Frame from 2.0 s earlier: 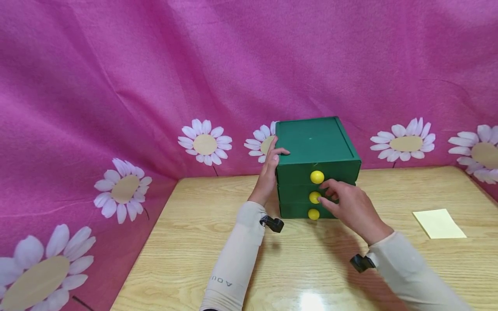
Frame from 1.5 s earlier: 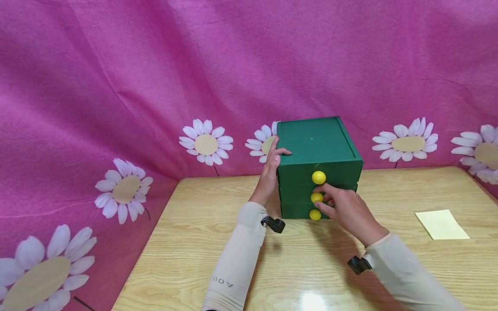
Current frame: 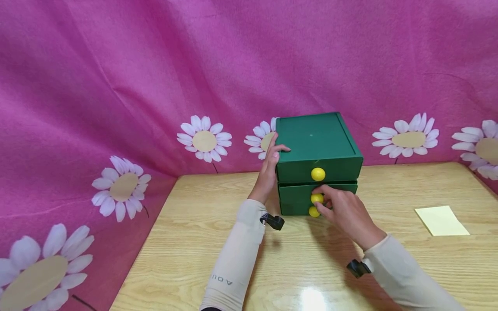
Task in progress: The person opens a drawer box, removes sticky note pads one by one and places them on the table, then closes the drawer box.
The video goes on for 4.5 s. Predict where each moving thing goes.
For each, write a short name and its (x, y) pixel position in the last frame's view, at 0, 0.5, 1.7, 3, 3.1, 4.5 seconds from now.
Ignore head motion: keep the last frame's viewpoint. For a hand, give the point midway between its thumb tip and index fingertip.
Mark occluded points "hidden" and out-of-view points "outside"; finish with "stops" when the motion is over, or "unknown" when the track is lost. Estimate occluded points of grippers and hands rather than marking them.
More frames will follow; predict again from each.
green drawer with yellow knob: (314, 194) (314, 196) (318, 200) (321, 208) (321, 209) (324, 215)
right hand: (314, 199) (314, 203) (316, 214) (319, 232) (319, 234) (322, 247)

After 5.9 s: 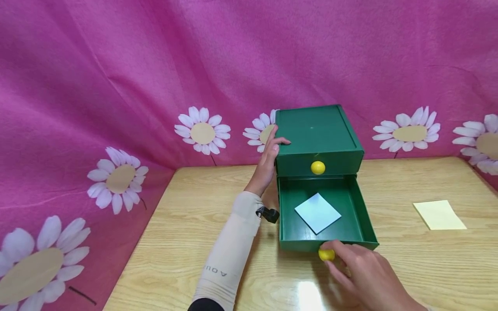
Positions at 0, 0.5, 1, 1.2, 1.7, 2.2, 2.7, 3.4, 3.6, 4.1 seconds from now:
right hand: (323, 257) (322, 258) (323, 258) (326, 257) (326, 228) (321, 219) (318, 221) (316, 219) (317, 214) (319, 211)

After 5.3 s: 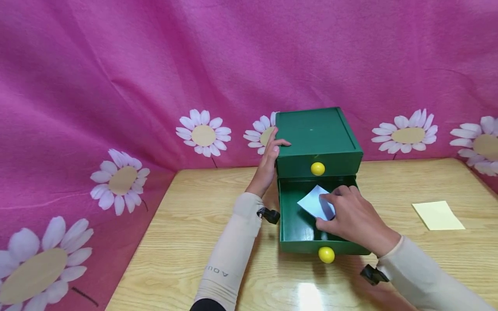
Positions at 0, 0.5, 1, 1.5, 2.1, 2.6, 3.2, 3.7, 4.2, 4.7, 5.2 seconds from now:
blue sticky note pad: (318, 204) (331, 202) (350, 198) (378, 200) (396, 201) (398, 210) (399, 214) (402, 217) (404, 217) stops
right hand: (320, 207) (332, 206) (349, 203) (371, 203) (386, 203) (389, 211) (389, 217) (391, 218) (391, 217) (391, 218) (390, 213)

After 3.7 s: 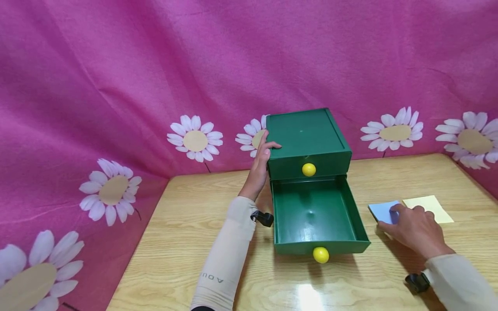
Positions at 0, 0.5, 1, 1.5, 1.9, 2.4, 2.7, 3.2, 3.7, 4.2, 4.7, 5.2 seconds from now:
right hand: (382, 215) (383, 214) (382, 214) (381, 210) (368, 203) (358, 203) (350, 212) (328, 253) (322, 259) (318, 260) stops

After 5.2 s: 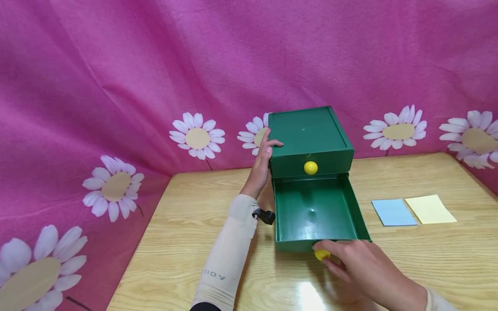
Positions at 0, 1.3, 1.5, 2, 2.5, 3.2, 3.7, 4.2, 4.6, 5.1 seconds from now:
green drawer with yellow knob: (319, 215) (318, 209) (317, 207) (315, 202) (314, 200) (311, 194) (310, 191) (310, 190) stops
right hand: (319, 256) (318, 238) (317, 232) (314, 222) (311, 214) (309, 205) (309, 200) (308, 197) (308, 195) (306, 191)

